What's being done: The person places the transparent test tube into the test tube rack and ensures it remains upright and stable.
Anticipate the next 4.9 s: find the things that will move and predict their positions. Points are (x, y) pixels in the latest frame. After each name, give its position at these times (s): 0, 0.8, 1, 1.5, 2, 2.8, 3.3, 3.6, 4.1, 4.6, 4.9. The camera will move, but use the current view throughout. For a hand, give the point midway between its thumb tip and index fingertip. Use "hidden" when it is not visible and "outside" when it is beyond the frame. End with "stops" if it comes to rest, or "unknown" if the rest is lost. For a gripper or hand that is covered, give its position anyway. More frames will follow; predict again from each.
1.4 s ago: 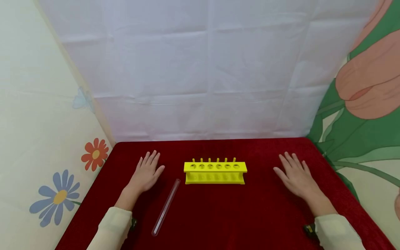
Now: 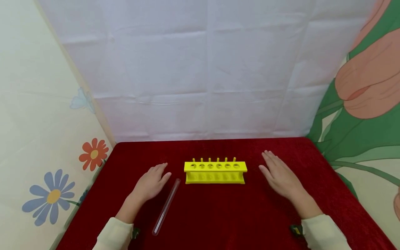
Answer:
right hand: (269, 160) (260, 160) (257, 160) unknown

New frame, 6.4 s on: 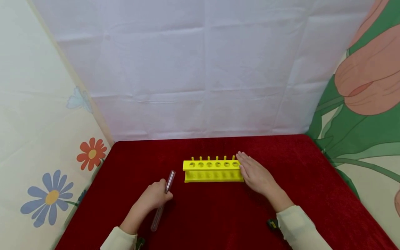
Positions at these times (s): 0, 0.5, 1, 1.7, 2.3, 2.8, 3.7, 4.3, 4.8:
transparent test tube: (163, 201) (164, 197) (165, 194) (168, 186) (171, 179) (174, 174) (179, 170) (182, 167) (184, 165)
left hand: (176, 193) (176, 189) (176, 185) (180, 179) (183, 175) (185, 172) (190, 166) (193, 162) (196, 161)

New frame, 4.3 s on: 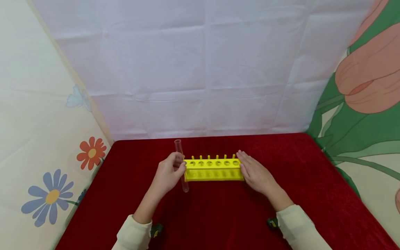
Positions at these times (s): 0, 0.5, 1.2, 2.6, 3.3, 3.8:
transparent test tube: (182, 166) (185, 164) (190, 162) (199, 157) (204, 154) (209, 151)
left hand: (193, 162) (196, 160) (202, 158) (210, 153) (215, 150) (220, 147)

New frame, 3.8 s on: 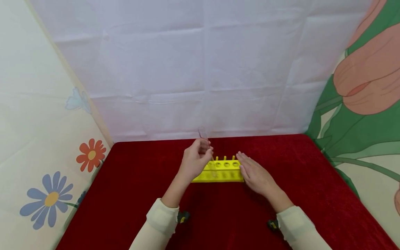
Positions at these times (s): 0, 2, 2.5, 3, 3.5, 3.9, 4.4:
transparent test tube: (209, 153) (220, 144) (222, 144) (225, 143) (228, 144) stops
left hand: (219, 148) (232, 140) (234, 139) (236, 139) (239, 139) stops

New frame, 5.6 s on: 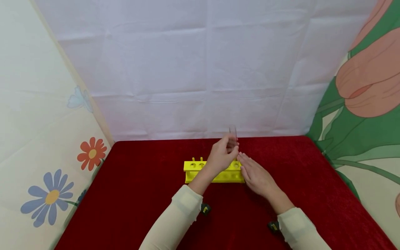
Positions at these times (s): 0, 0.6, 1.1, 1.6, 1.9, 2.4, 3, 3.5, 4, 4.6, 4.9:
transparent test tube: (234, 148) (234, 150) (235, 153) (236, 156) (236, 157) (236, 159) stops
left hand: (246, 144) (247, 146) (248, 148) (248, 152) (248, 153) (248, 155) stops

